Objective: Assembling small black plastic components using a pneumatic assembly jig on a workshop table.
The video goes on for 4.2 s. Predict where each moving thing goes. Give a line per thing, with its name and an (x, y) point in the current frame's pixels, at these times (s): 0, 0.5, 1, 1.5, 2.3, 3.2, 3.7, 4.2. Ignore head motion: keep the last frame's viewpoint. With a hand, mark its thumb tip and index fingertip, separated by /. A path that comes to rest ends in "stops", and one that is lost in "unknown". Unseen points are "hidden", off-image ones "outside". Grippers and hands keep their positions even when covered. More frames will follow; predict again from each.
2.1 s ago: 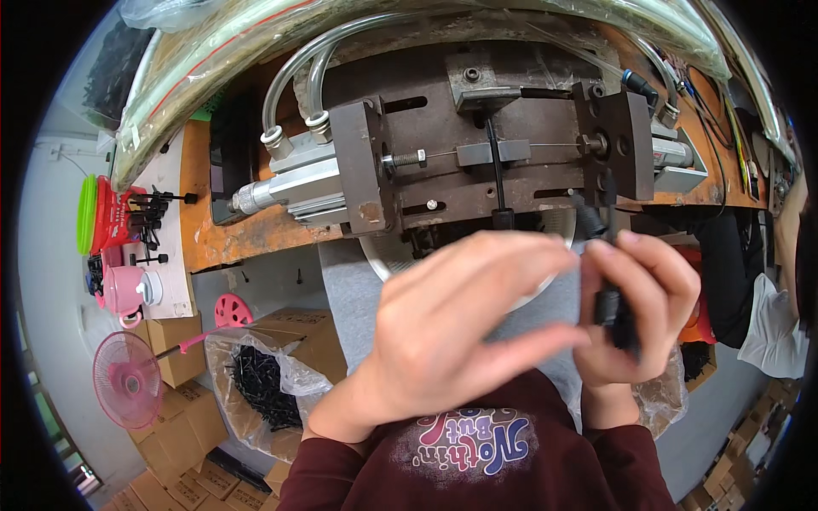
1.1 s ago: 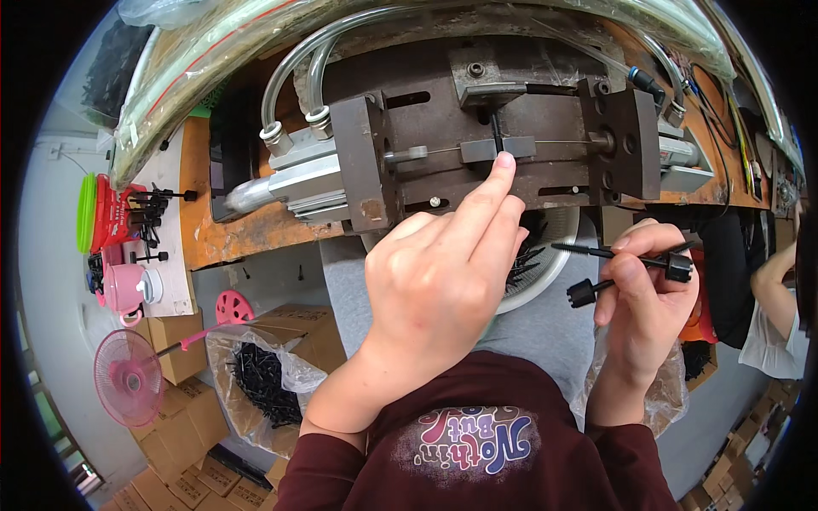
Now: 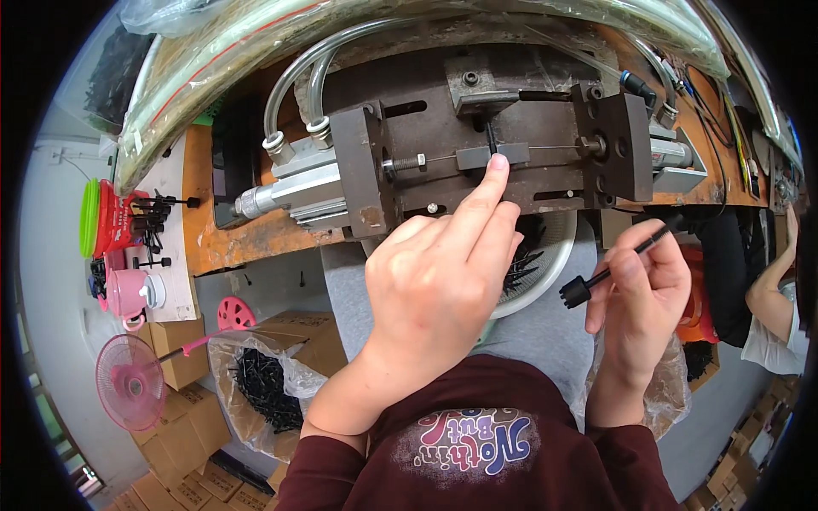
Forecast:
black plastic rod with knob: (619, 262) (465, 278) (475, 223) (476, 153) (484, 145) hidden hidden hidden
left hand: (508, 247)/(506, 218) (465, 292)/(473, 261) (489, 297)/(488, 271) (490, 253)/(494, 225) (498, 241)/(499, 217) (525, 366)/(538, 316) (485, 344)/(488, 315) (467, 346)/(470, 331)
right hand: (609, 250)/(613, 246) (559, 467)/(499, 437) outside outside (542, 29)/outside outside unknown

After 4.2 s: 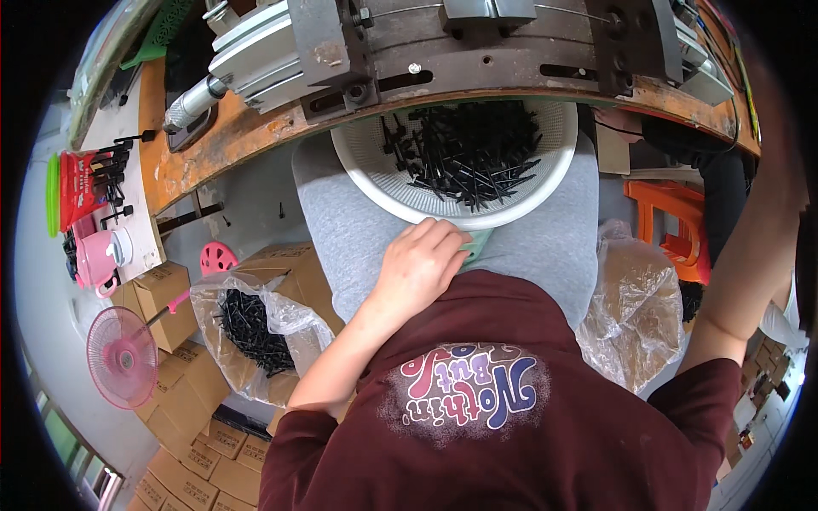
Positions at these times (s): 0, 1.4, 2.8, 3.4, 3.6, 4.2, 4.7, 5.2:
black plastic rod with knob: hidden (651, 156) (488, 5) (497, 237) (488, 330) (451, 406) (448, 411) (444, 409)
black plastic rod with knob: hidden (690, 179) (661, 150) (610, 158) (601, 157) (616, 221) (622, 196) (611, 196)
left hand: (462, 259)/(464, 241) (507, 113)/(506, 73) (501, 114)/(504, 76) (547, 284)/(548, 187) (537, 253)/(564, 221) (530, 324)/(551, 301) (526, 303)/(546, 283) (520, 299)/(536, 282)

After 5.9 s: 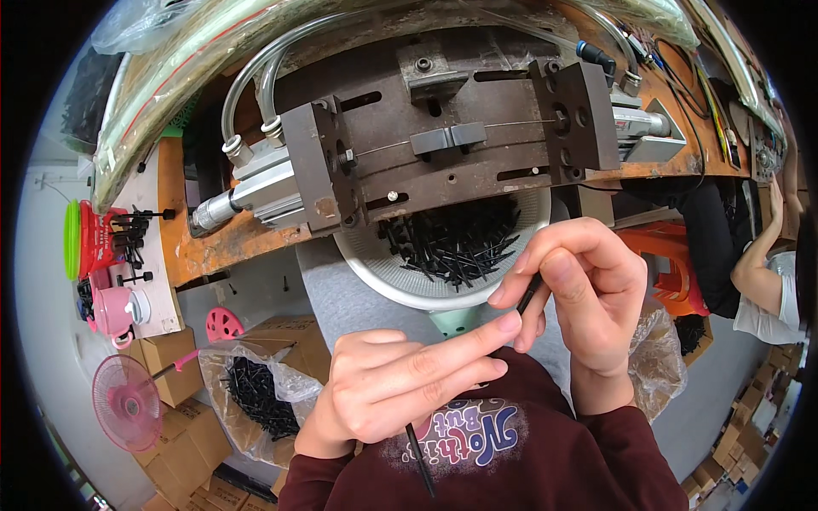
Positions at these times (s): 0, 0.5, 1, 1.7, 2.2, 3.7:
black plastic rod with knob: (418, 455) (417, 454) (460, 381) (514, 267) (500, 278) (633, 194)
black plastic rod with knob: (525, 299) (527, 298) (474, 185) (445, 118) (457, 181) hidden
left hand: (481, 371)/(491, 358) (483, 372)/(489, 359) (470, 294)/(480, 264) (466, 226)/(459, 193) (465, 323)/(481, 270) unknown
right hand: (556, 248)/(525, 261) (545, 258)/(517, 256) (522, 244)/(509, 216) (544, 304)/(531, 235) (558, 226)/(538, 211) (667, 189)/(641, 156)

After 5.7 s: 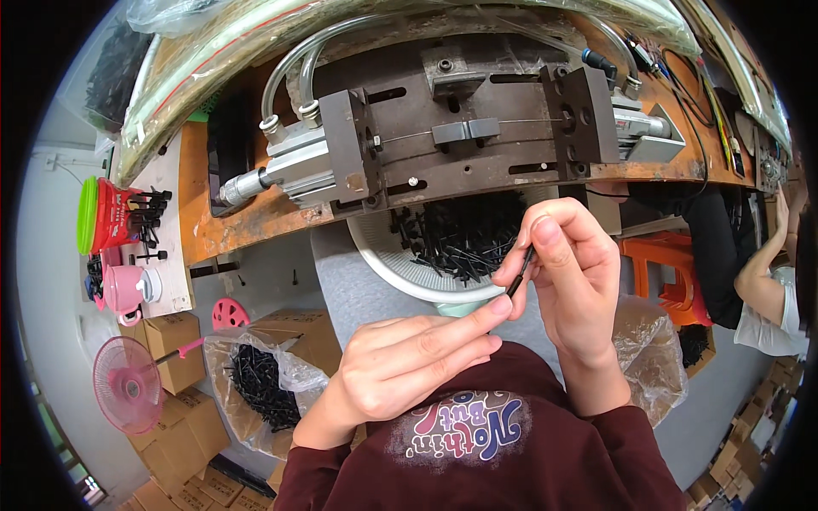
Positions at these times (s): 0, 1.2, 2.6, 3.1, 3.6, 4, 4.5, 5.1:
black plastic rod with knob: (516, 281) (519, 249) hidden hidden hidden hidden hidden hidden
black plastic rod with knob: outside outside outside outside outside (377, 39) (502, 277) (513, 275)
left hand: (482, 358)/(486, 335) (484, 333)/(487, 302) unknown
right hand: (545, 224)/(518, 231) (510, 256)/(501, 254) (496, 250)/(486, 239) (372, 10)/(369, 5) outside (395, 106)/(396, 99) (515, 239)/(498, 243) (547, 207)/(519, 215)

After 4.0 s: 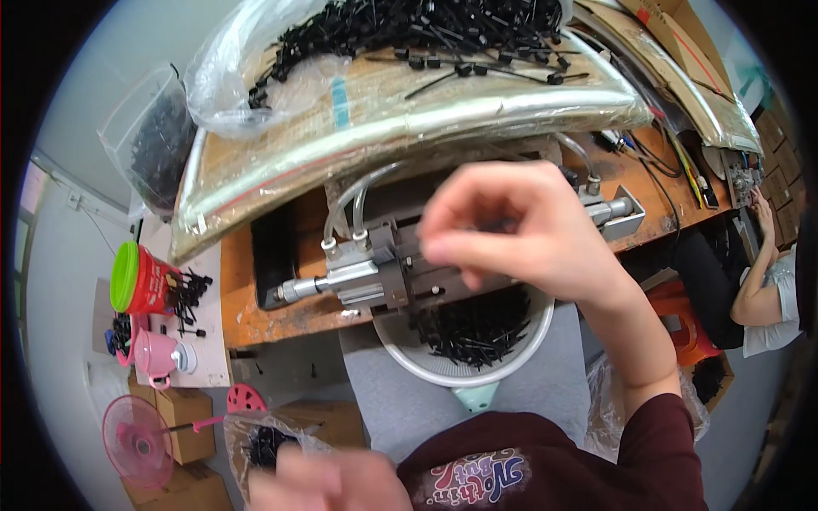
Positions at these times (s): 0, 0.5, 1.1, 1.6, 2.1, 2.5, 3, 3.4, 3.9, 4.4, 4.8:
black plastic rod with knob: (410, 170) (509, 347) (518, 345) (519, 342) (518, 340) (515, 338) (515, 340) (496, 277) (475, 235) (476, 234) (498, 333)
left hand: (393, 502)/(318, 506) (495, 410)/(501, 384) (499, 412)/(505, 388) (498, 410)/(507, 386) (497, 406)/(504, 386) (496, 403)/(503, 383) (494, 402)/(501, 380) (487, 357)/(495, 330) (489, 309)/(490, 286) (491, 312)/(491, 294) (494, 386)/(496, 368)
right hand: (441, 247)/(440, 240) (516, 323)/(505, 327) (537, 298)/(519, 306) (537, 304)/(516, 313) (535, 304)/(516, 312) (533, 308)/(516, 314) (527, 317)/(513, 318) (522, 317)/(513, 313) (540, 274)/(537, 268) (466, 44)/(472, 26) (439, 51)/(469, 33)

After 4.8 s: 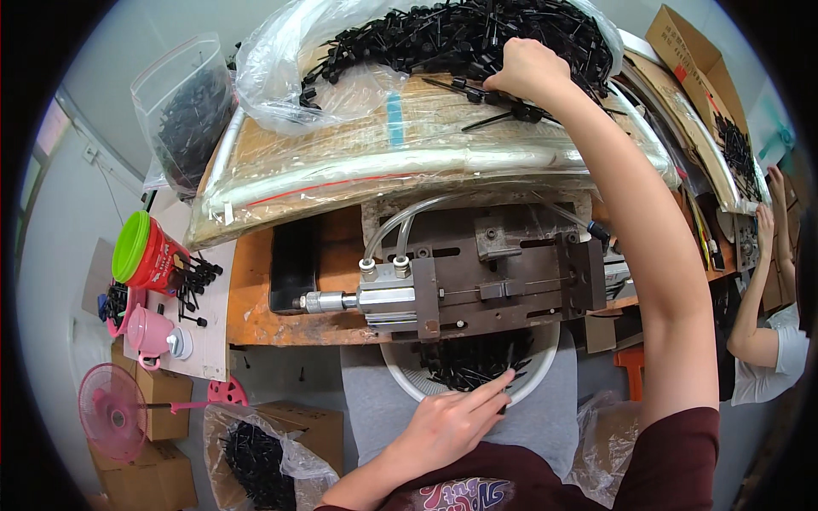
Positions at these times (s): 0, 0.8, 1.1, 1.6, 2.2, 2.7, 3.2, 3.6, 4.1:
bunch of black plastic rods: hidden (461, 110) (461, 103) (530, 67) (585, 309) (617, 325) (615, 338) (596, 359) (556, 366)
black plastic rod with knob: hidden hidden hidden hidden (519, 384) (507, 277) (500, 275) (508, 318) (509, 440)
left hand: (496, 420)/(500, 403) (473, 420)/(477, 409) (468, 416)/(471, 404) (495, 405)/(495, 371) (514, 427)/(511, 388) (504, 349)/(508, 329) (502, 348)/(504, 325) (511, 374)/(503, 338) (545, 413)/(546, 375)
right hand: (485, 85)/(516, 71) (492, 125)/(472, 95) (483, 119)/(473, 98) (511, 80)/(513, 71) (585, 303)/(575, 300) (600, 324)/(607, 312) (591, 335)/(603, 321) (577, 352)/(587, 333) (543, 368)/(552, 336)

